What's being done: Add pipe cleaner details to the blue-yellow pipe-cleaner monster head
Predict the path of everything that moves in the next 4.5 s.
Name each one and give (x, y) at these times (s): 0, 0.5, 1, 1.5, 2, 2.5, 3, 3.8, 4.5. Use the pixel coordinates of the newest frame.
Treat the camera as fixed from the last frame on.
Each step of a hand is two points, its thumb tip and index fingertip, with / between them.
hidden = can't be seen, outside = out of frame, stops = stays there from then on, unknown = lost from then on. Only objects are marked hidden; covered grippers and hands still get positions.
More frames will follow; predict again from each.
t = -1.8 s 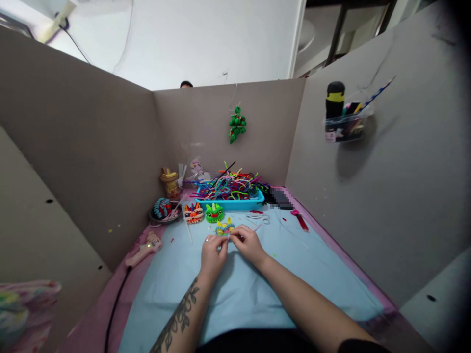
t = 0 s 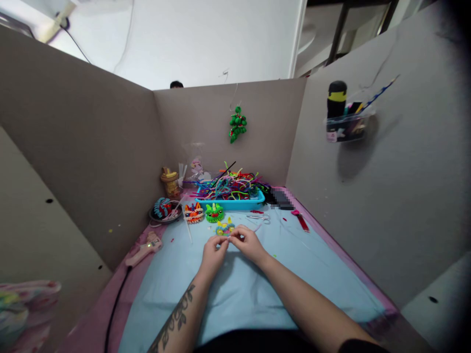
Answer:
left hand: (228, 241)/(230, 241) (228, 241)/(231, 240) (224, 236)/(226, 240) (228, 239)/(228, 245) (229, 239)/(230, 245) (228, 240)/(227, 242) (231, 241)/(226, 247) (225, 241)/(222, 236) (227, 242)/(231, 242)

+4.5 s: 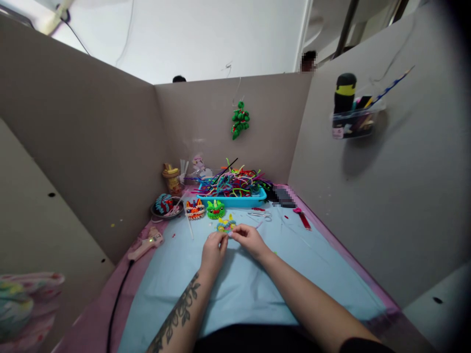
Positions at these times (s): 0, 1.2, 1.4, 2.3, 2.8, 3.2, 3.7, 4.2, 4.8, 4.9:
left hand: (228, 239)/(231, 238) (229, 235)/(231, 242) (228, 235)/(230, 240) (231, 237)/(232, 240) (232, 237)/(230, 243) (232, 236)/(231, 242) (230, 235)/(229, 241) (231, 234)/(229, 239) (228, 235)/(226, 234) (226, 233)/(226, 229)

